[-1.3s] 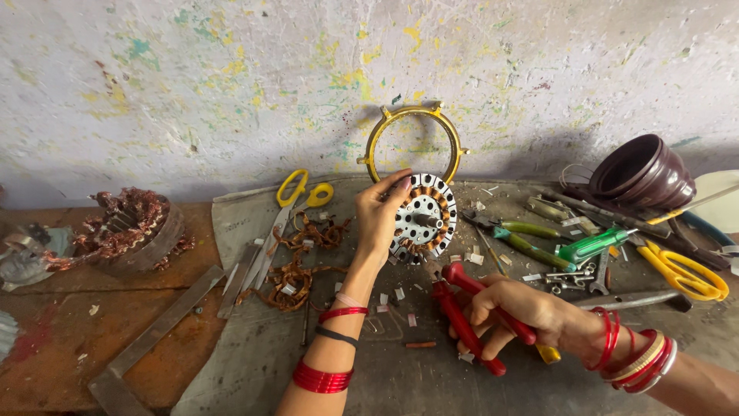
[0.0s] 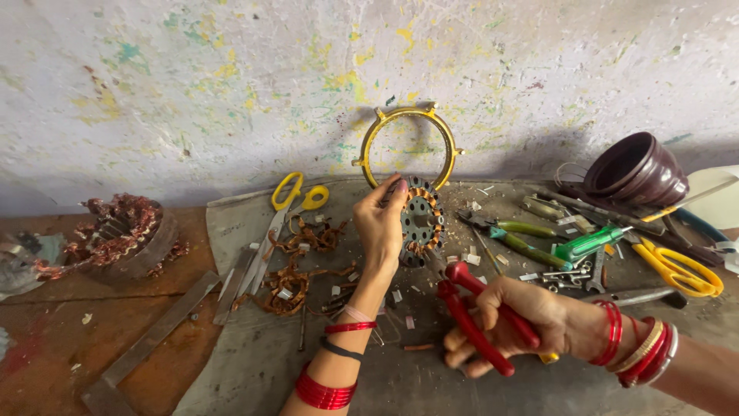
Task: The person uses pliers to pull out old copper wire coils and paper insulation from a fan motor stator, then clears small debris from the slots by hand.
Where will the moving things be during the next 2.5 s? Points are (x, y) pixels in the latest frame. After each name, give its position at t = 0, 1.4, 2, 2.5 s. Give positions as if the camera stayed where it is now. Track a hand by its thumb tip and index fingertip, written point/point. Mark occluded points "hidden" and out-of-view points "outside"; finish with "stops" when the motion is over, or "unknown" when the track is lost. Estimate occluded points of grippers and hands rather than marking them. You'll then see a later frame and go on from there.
left hand: (403, 186)/(397, 176) (461, 281)/(460, 281) (481, 274)/(458, 273) (460, 276)/(422, 257)
right hand: (484, 315)/(462, 334) (474, 316)/(470, 321) (458, 314)/(472, 330) (459, 314)/(472, 330)

